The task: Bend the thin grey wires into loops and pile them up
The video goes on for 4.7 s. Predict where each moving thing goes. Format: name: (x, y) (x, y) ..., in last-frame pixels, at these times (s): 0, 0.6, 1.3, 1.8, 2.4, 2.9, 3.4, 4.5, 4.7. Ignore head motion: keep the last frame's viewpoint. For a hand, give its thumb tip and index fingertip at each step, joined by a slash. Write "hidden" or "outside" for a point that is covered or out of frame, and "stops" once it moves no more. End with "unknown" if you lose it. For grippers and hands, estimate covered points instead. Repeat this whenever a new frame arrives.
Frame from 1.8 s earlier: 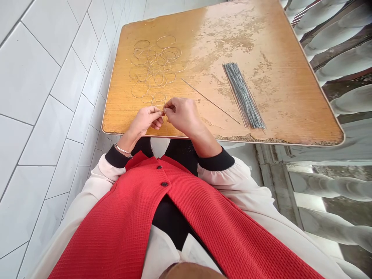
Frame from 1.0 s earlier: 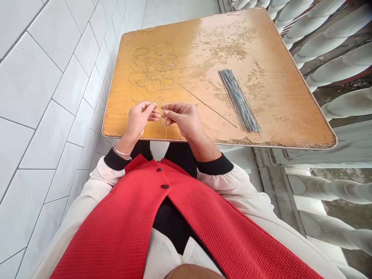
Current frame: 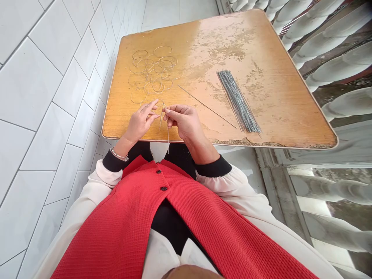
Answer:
left hand: (158, 115)/(160, 102) (156, 108)/(158, 106) (158, 106)/(155, 113) (160, 104)/(157, 116) (156, 106)/(154, 113) (154, 105)/(153, 110) (153, 105)/(151, 111) (156, 102)/(154, 111) (156, 101)/(153, 109)
right hand: (160, 110)/(163, 113) (160, 107)/(165, 115) (158, 113)/(163, 118) (158, 115)/(164, 122) (159, 115)/(163, 122) (158, 110)/(161, 116) (156, 112)/(160, 117) (158, 111)/(160, 114) (156, 112)/(157, 113)

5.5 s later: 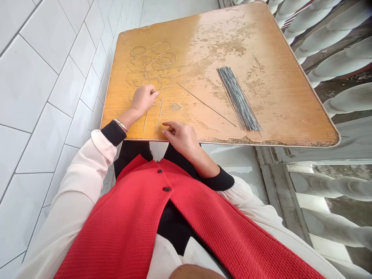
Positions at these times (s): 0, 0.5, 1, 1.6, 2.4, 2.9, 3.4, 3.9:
left hand: (158, 93)/(154, 99) (153, 95)/(149, 100) (156, 96)/(152, 102) (146, 98)/(148, 99) (153, 122)/(150, 112) (150, 124)/(149, 114) (137, 113)/(138, 105) (129, 101)/(130, 94)
right hand: (164, 132)/(160, 126) (163, 130)/(159, 128) (161, 124)/(156, 120) (157, 129)/(155, 124) (159, 129)/(153, 129) (156, 131)/(151, 129) (209, 105)/(209, 107) (219, 102)/(219, 104)

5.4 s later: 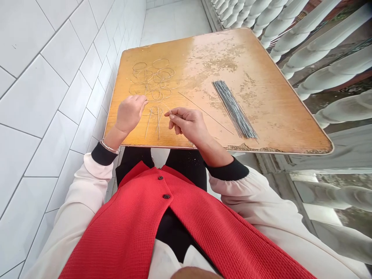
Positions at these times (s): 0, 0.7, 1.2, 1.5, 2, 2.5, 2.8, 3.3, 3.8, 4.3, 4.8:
thin grey wire: (160, 109) (156, 102) (158, 101) (159, 101) (161, 102) (161, 107) (162, 109) (163, 108) (164, 112) (164, 109) (161, 109)
left hand: (146, 101)/(145, 105) (137, 99)/(142, 100) (147, 95)/(151, 95) (151, 93)/(154, 96) (156, 98)/(158, 100) (156, 101)/(156, 103) (154, 99)/(155, 103) (155, 100)/(155, 103) (150, 103)/(153, 92) (149, 103)/(155, 98) (155, 113)/(146, 114)
right hand: (169, 117)/(164, 117) (168, 111)/(161, 111) (163, 105)/(163, 110) (164, 102)/(164, 106) (165, 100)/(164, 106) (164, 102)/(166, 111) (163, 104)/(165, 112) (161, 107)/(165, 109) (164, 109)/(167, 110) (161, 110)/(164, 112) (160, 109)/(161, 111)

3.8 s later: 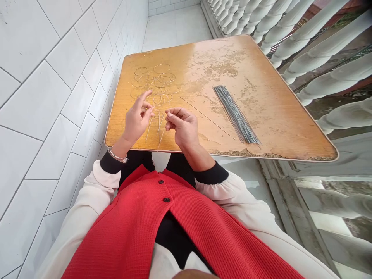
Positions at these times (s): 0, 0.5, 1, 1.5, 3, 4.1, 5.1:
left hand: (151, 107)/(154, 97) (150, 107)/(156, 103) (156, 117)/(147, 118) (160, 115)/(153, 120) (153, 117)/(154, 116) (158, 115)/(159, 115) (161, 106)/(156, 114)

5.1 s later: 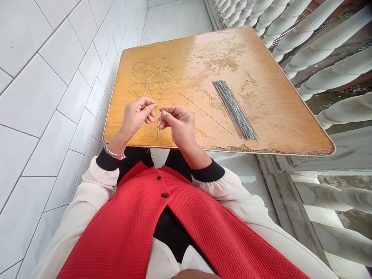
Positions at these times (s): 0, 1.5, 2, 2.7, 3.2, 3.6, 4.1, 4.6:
left hand: (159, 102)/(154, 110) (160, 113)/(162, 113) (157, 110)/(159, 100) (160, 112)/(156, 117) (160, 111)/(157, 115) (159, 115)/(160, 111) (156, 121)/(158, 121) (154, 123)/(152, 125)

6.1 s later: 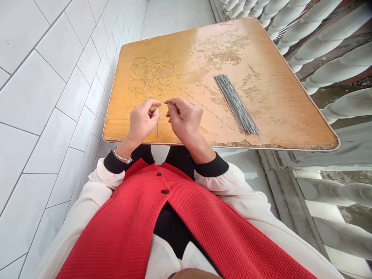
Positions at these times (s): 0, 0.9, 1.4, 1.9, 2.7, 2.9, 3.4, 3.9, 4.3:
left hand: (155, 110)/(160, 107) (155, 105)/(155, 107) (160, 102)/(157, 109) (157, 98)/(155, 105) (155, 100)/(153, 109) (154, 99)/(154, 109) (155, 100)/(156, 108) (154, 100)/(156, 108) (158, 106)/(156, 110)
right hand: (165, 104)/(162, 107) (163, 105)/(162, 109) (162, 112)/(161, 113) (160, 110)/(161, 111) (157, 111)/(163, 116) (157, 108)/(161, 114) (157, 111)/(163, 117) (159, 107)/(164, 114) (159, 110)/(162, 110)

